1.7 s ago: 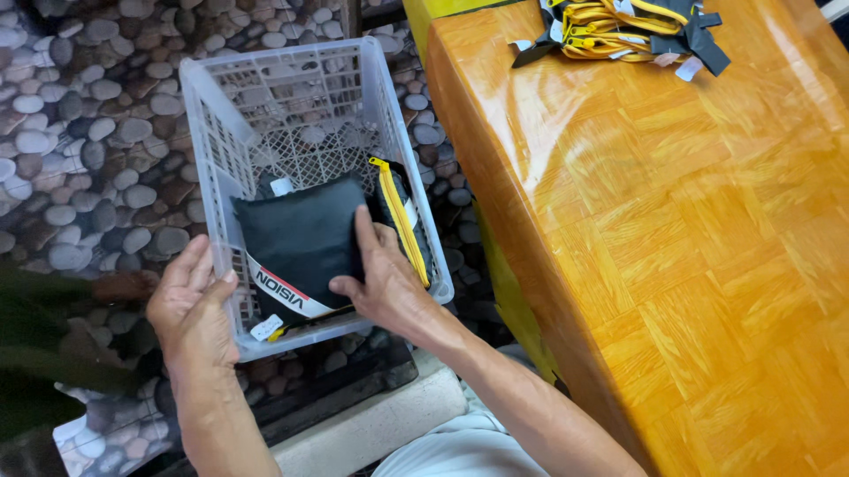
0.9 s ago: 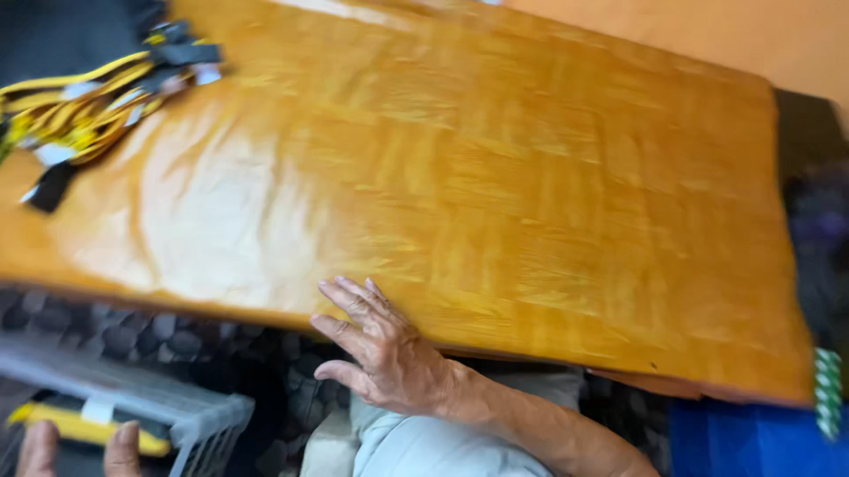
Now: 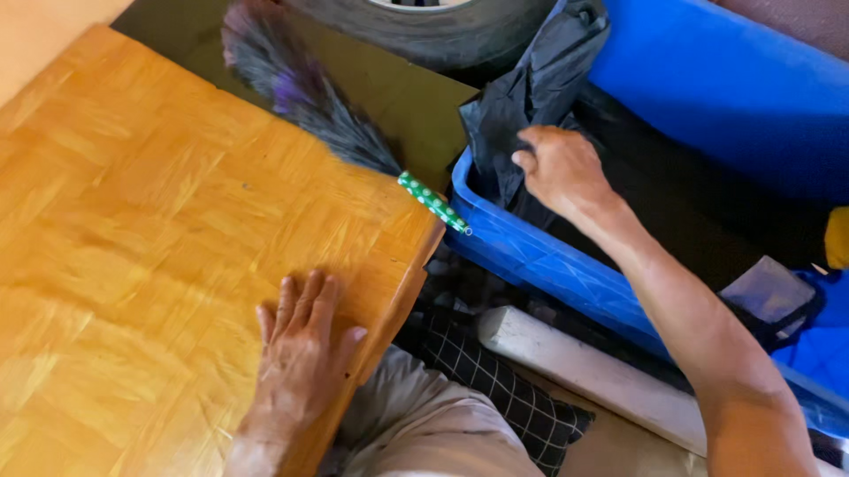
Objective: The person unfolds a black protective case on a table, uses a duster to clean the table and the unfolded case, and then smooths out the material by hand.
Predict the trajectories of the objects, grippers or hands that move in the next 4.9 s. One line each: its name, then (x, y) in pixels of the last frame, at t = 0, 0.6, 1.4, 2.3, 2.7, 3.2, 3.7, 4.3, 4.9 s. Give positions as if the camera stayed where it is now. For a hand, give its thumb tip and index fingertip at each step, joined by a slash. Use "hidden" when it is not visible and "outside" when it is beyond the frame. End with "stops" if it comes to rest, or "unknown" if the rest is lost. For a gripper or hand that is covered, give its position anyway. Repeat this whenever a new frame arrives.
long black fabric case with yellow patch: (501, 139) (559, 159) (494, 128) (153, 366) (52, 432) (21, 419) outside stops
feather duster with green handle: (332, 122) (332, 122) (332, 122) (332, 122) (332, 122) (332, 122) (332, 122) (266, 124) (166, 278)
left hand: (365, 332)/(335, 281) (475, 279)/(451, 233) (475, 149)/(461, 145) outside outside outside outside outside outside
right hand: (517, 161)/(519, 143) (560, 158)/(574, 148) (488, 230)/(543, 164) (314, 289)/(274, 225) (216, 331)/(198, 269) (189, 271)/(214, 227) (248, 220)/(249, 162) (380, 223)/(346, 169) (319, 317)/(276, 272)

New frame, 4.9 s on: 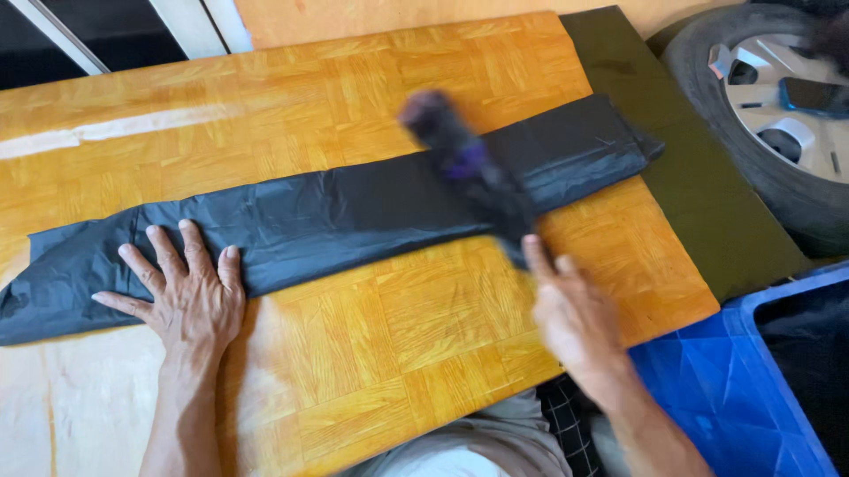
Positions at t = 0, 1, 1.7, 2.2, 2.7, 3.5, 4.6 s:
long black fabric case with yellow patch: (332, 221) (352, 214) (356, 274) (358, 249) stops
feather duster with green handle: (488, 189) (699, 175) (760, 170) (591, 187) (462, 217) (322, 249) (681, 167)
left hand: (231, 253)/(183, 222) (280, 219)/(257, 206) (301, 373)/(298, 358) (391, 345)/(371, 275) (390, 331)/(369, 259) (251, 322)/(161, 304) (329, 278)/(306, 253)
right hand: (544, 293)/(534, 236) (700, 262)/(728, 221) (755, 258)/(782, 232) (632, 302)/(642, 261) (535, 316)/(511, 266) (413, 345)/(374, 298) (689, 264)/(709, 221)

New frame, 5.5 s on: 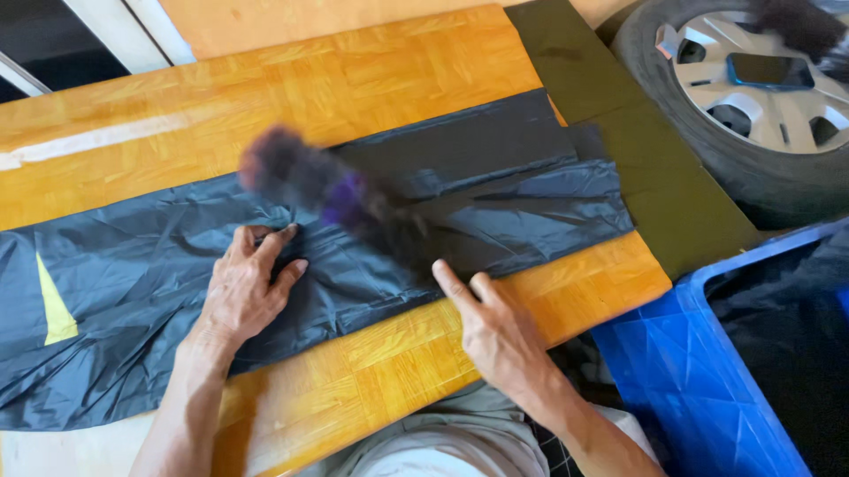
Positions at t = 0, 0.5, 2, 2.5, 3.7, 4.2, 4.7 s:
long black fabric case with yellow patch: (318, 252) (318, 252) (289, 279) (296, 277) (299, 265) stops
feather duster with green handle: (374, 221) (110, 316) (539, 152) (458, 193) (484, 156) (393, 274) (476, 209)
left hand: (302, 265)/(292, 227) (247, 336)/(182, 246) (337, 390)/(345, 377) (380, 413)/(329, 358) (270, 232)/(300, 225) (256, 173)/(271, 170) (236, 176)/(276, 164)
right hand: (479, 310)/(447, 261) (303, 349)/(262, 320) (608, 253)/(611, 218) (538, 283)/(525, 238) (477, 289)/(489, 269) (480, 318)/(485, 327) (521, 269)/(526, 247)

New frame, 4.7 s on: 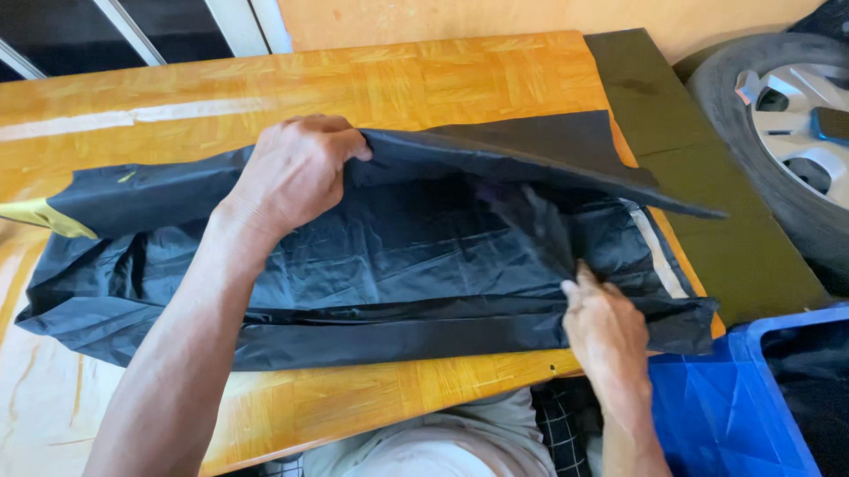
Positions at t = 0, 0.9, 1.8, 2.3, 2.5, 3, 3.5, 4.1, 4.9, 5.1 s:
long black fabric case with yellow patch: (371, 245) (360, 251) (356, 215) (363, 204) (375, 211) (370, 213) (364, 216) (355, 216) (365, 198) (364, 198)
feather duster with green handle: (533, 223) (723, 176) (718, 188) stops
left hand: (326, 159)/(361, 154) (334, 180)/(365, 173) (342, 154)/(372, 154) (383, 215)/(369, 231) (382, 263)/(377, 271) (379, 263)/(373, 270) (364, 255)/(360, 265) (364, 257)/(361, 266) (279, 254)/(264, 254) (269, 249)/(251, 253)
right hand: (571, 288)/(577, 267) (693, 286)/(747, 235) (503, 213)/(507, 187) (518, 181)/(517, 150) (543, 170)/(536, 143) (641, 134)/(618, 113) (694, 141)/(676, 137) (434, 251)/(428, 217) (421, 211)/(400, 209) (419, 219)/(402, 218)

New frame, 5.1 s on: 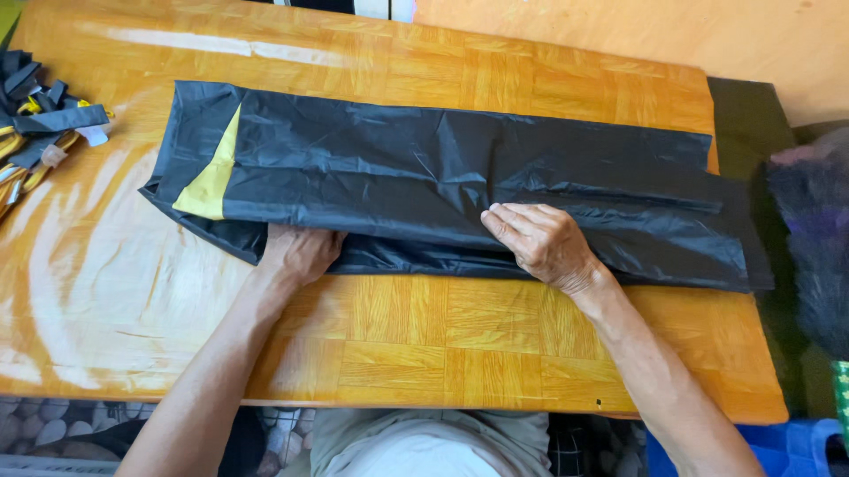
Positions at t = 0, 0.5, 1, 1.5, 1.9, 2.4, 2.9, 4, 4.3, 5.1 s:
long black fabric case with yellow patch: (451, 189) (452, 188) (453, 191) (452, 191) (442, 193) (426, 199) (437, 196) stops
left hand: (349, 214)/(330, 213) (326, 206)/(299, 172) (247, 214)/(190, 161) (217, 215)/(132, 203) (257, 227)/(167, 212) (334, 263)/(305, 211) (414, 259)/(419, 212) (459, 253)/(453, 180) (461, 254)/(453, 181) (463, 247)/(454, 180)
right hand: (505, 225)/(486, 218) (485, 263)/(473, 224) (468, 285)/(466, 238) (437, 288)/(434, 224) (466, 257)/(438, 228) (454, 269)/(427, 249) (443, 297)/(445, 234) (533, 178)/(556, 150) (621, 169)/(654, 154) (600, 258)/(618, 214)

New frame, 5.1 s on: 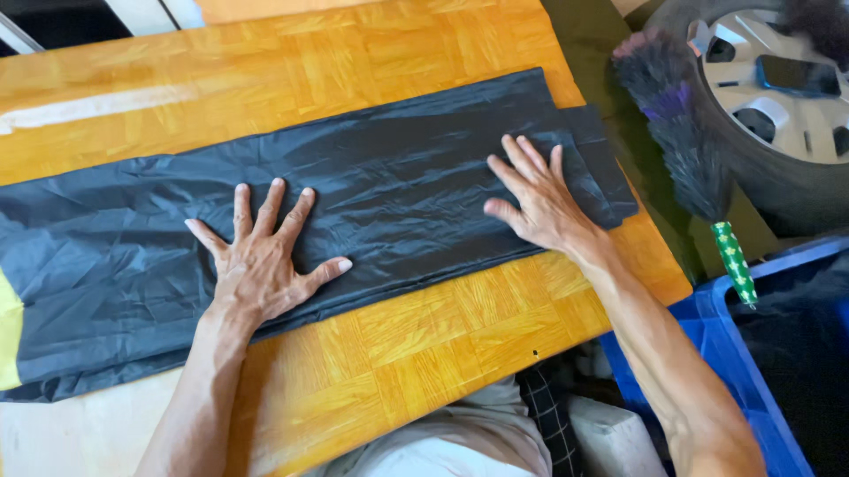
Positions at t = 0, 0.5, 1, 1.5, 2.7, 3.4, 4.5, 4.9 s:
left hand: (346, 259)/(311, 191) (316, 218)/(316, 197) (299, 132)/(265, 167) (269, 151)/(262, 113) (335, 219)/(309, 143) (325, 225)/(307, 138) (371, 244)/(360, 192) (339, 178)/(340, 159)
right hand: (488, 212)/(491, 161) (493, 242)/(469, 225) (446, 85)/(435, 85) (412, 99)/(410, 75) (455, 241)/(457, 192) (442, 218)/(465, 177) (429, 204)/(445, 166) (426, 195)/(441, 155)

